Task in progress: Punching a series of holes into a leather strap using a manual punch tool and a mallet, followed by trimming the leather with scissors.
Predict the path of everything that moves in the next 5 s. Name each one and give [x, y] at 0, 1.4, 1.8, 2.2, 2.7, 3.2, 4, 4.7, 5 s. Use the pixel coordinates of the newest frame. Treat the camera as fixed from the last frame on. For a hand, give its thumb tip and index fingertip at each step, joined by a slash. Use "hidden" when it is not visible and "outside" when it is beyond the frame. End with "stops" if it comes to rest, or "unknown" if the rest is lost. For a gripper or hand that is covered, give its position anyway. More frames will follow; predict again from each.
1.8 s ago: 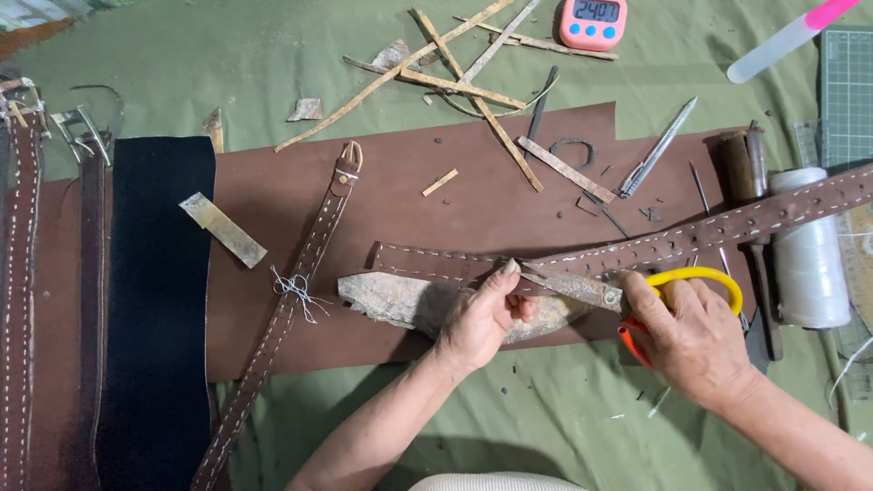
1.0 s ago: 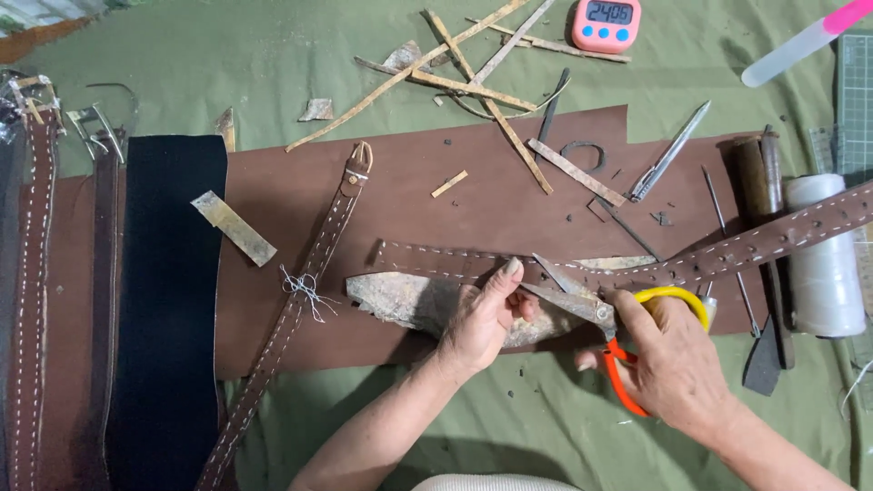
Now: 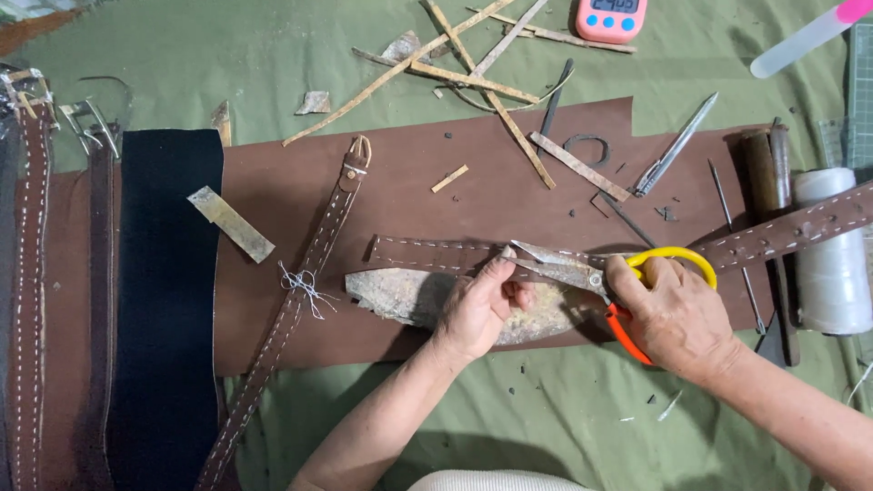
scissors with orange and yellow handles: [600, 284] [768, 355] [716, 398] [653, 370] [740, 320] [710, 311] [740, 358] [588, 374] [588, 374]
brown stitched leather strap with punched holes: [689, 259] [642, 231] [643, 231] [644, 224] [640, 231] [649, 274] [632, 240] [641, 237] [641, 237]
left hand: [507, 263]/[516, 275] [477, 282]/[488, 294] [454, 266]/[452, 263] [479, 273]/[468, 255] [490, 289]/[485, 305] [500, 314]/[507, 333] [489, 297]/[495, 297] [500, 290]/[496, 261] [502, 290]/[496, 260]
right hand: [619, 302]/[615, 264] [738, 358]/[737, 336] [778, 427]/[675, 377] [640, 386]/[625, 356] [720, 313]/[707, 300] [696, 278]/[712, 306] [696, 374]/[711, 331] [686, 393]/[693, 367] [725, 356]/[749, 316]

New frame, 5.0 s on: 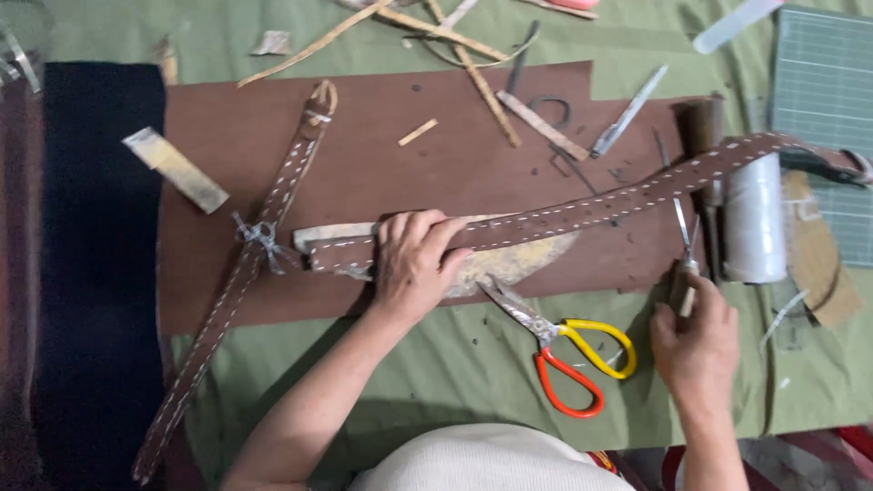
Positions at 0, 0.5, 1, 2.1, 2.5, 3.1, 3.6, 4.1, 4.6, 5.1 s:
punch tool with pale wooden handle: [686, 282] [580, 321] [561, 316] [545, 273] [552, 252] [539, 233] [525, 230] [532, 241] [538, 252] [528, 229]
dark wooden mallet: [705, 146] [705, 146] [705, 146] [705, 146] [705, 146] [761, 126] [857, 276] [587, 241] [589, 238] [609, 243]
left hand: [468, 253]/[463, 222] [469, 253]/[464, 222] [469, 253]/[463, 221] [479, 252]/[476, 218] [559, 271]/[556, 231] [545, 247]/[548, 215] [535, 242]/[541, 209] [539, 251]/[544, 235] [551, 264]/[552, 228] [538, 249]/[541, 208]
right hand: [667, 314]/[688, 278] [579, 334]/[587, 317] [547, 313]/[557, 295] [514, 288]/[517, 249] [529, 261]/[532, 238] [752, 106]/[763, 124] [830, 166]/[838, 183] [599, 325]/[612, 230] [623, 318]/[650, 233] [586, 267]/[616, 213]

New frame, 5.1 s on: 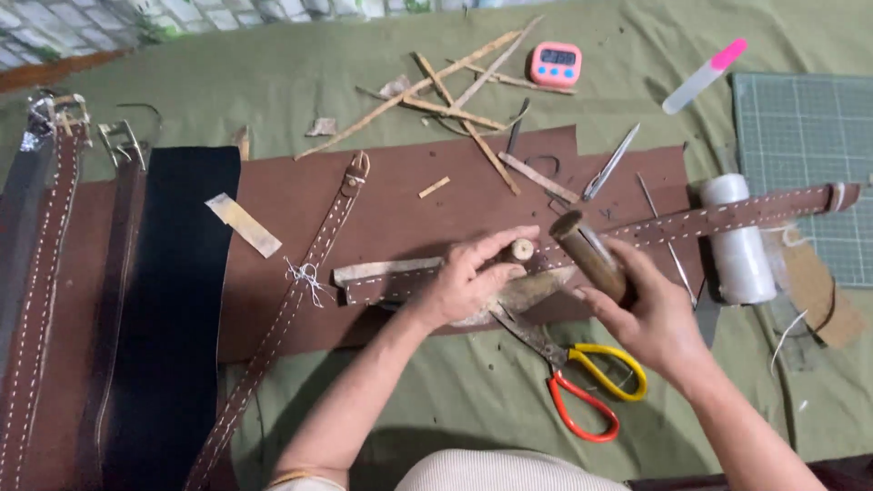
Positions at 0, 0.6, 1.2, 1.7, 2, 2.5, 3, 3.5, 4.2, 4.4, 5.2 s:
punch tool with pale wooden handle: [521, 251] [487, 243] [470, 237] [474, 239] [475, 240] [477, 244] [480, 244] [491, 243] [498, 238] [500, 237] [434, 243]
dark wooden mallet: [600, 267] [567, 237] [564, 237] [565, 237] [565, 237] [565, 236] [564, 237] [566, 238] [516, 249] [588, 213] [571, 236]
left hand: [535, 272]/[535, 238] [513, 258]/[493, 231] [474, 249]/[465, 210] [479, 249]/[470, 213] [481, 251]/[472, 215] [488, 257]/[480, 222] [490, 258]/[482, 223] [505, 260]/[501, 226] [518, 266]/[514, 238] [507, 258]/[511, 231] [449, 247]/[432, 224]
right hand: [584, 290]/[604, 243] [538, 258]/[569, 250] [534, 255]/[572, 251] [538, 253]/[575, 249] [538, 253]/[574, 251] [538, 252]/[574, 249] [537, 255]/[575, 249] [541, 261]/[574, 250] [567, 312]/[589, 226] [574, 263]/[589, 200] [543, 260]/[577, 238]

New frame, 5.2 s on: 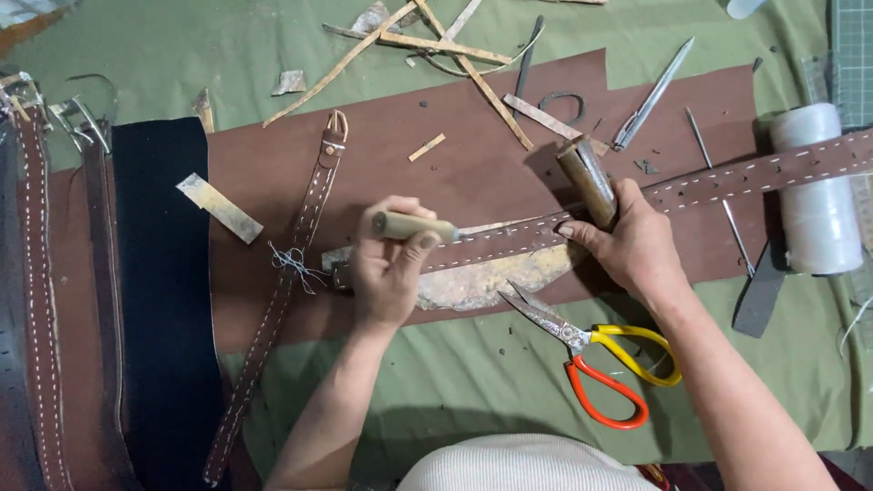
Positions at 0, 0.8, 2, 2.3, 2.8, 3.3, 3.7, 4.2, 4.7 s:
punch tool with pale wooden handle: [423, 229] [465, 237] [506, 235] [497, 242] [443, 226] [452, 233] [457, 232] [463, 232] [506, 249]
dark wooden mallet: [597, 196] [600, 195] [599, 172] [589, 195] [590, 191] [587, 191] [588, 189] [588, 189] [577, 193]
left hand: [441, 233]/[419, 205] [484, 249]/[469, 205] [524, 259]/[532, 218] [519, 262]/[516, 221] [451, 232]/[430, 208] [463, 242]/[441, 213] [470, 241]/[452, 213] [478, 241]/[461, 215] [529, 259]/[524, 228]
right hand: [562, 229]/[604, 199] [563, 226]/[607, 197] [575, 224]/[608, 139] [556, 224]/[595, 171] [558, 224]/[597, 191] [559, 223]/[598, 191] [559, 220]/[598, 189] [559, 221]/[599, 193] [561, 221]/[590, 172]

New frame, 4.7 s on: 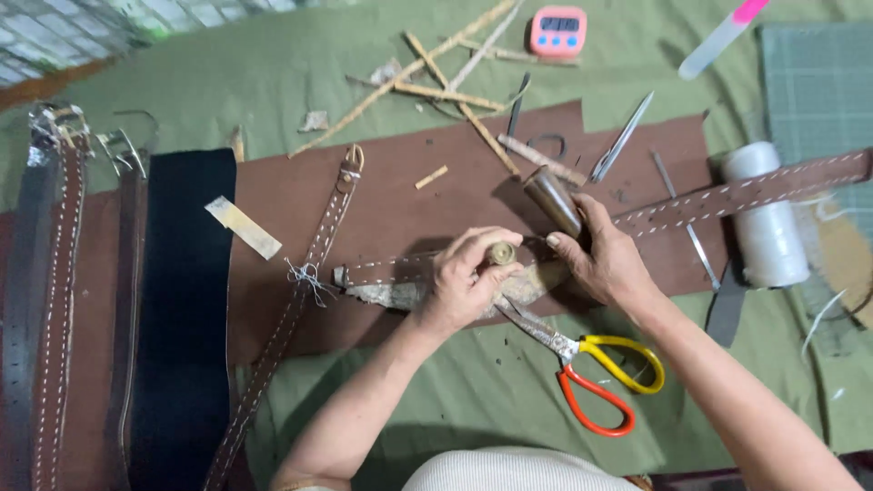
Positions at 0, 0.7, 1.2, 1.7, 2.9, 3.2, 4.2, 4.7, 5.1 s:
punch tool with pale wooden handle: [502, 254] [497, 246] [487, 251] [392, 232] [460, 243] [467, 248] [504, 247] [454, 247] [404, 233]
dark wooden mallet: [562, 213] [533, 233] [559, 222] [560, 214] [557, 218] [557, 219] [569, 202] [544, 221] [542, 228]
left hand: [522, 263]/[517, 235] [512, 260]/[509, 236] [514, 267]/[502, 237] [406, 237]/[387, 224] [483, 250]/[460, 228] [492, 252]/[464, 236] [522, 256]/[503, 230] [477, 252]/[457, 232] [410, 231]/[396, 224]
right hand: [549, 237]/[573, 196] [549, 287]/[549, 214] [535, 254]/[565, 205] [539, 251]/[568, 220] [537, 250]/[571, 216] [538, 250]/[568, 217] [555, 250]/[571, 176] [527, 257]/[555, 207] [525, 260]/[555, 219]

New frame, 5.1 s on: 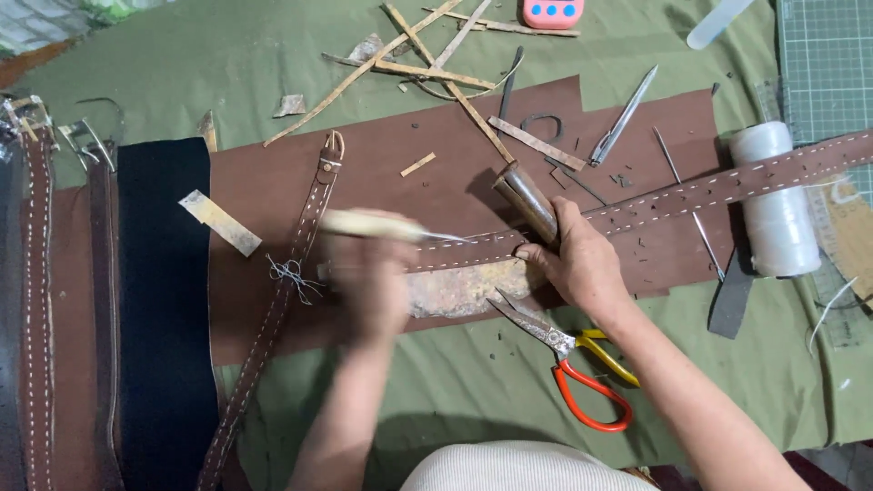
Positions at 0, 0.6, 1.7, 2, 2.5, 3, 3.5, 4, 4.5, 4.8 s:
punch tool with pale wooden handle: [387, 228] [455, 240] hidden hidden [481, 243] [428, 235] [445, 236] [450, 240] [467, 245] [498, 249]
dark wooden mallet: [537, 214] [541, 206] [505, 234] [510, 229] [549, 201] [547, 201] [546, 203] [546, 202] [547, 202] [556, 187]
left hand: [393, 225]/[379, 217] [472, 248]/[460, 215] [508, 256]/[505, 234] [499, 252]/[502, 240] [506, 258]/[491, 227] [431, 234]/[418, 218] [464, 242]/[444, 215] [469, 248]/[450, 221] [494, 255]/[476, 228] [520, 254]/[513, 227]
right hand: [520, 250]/[551, 204] [524, 246]/[553, 201] [555, 317]/[557, 218] [541, 285]/[526, 213] [526, 245]/[558, 183] [526, 242]/[561, 194] [526, 241]/[561, 192] [524, 240]/[562, 194] [524, 241]/[561, 193] [553, 227]/[576, 164]

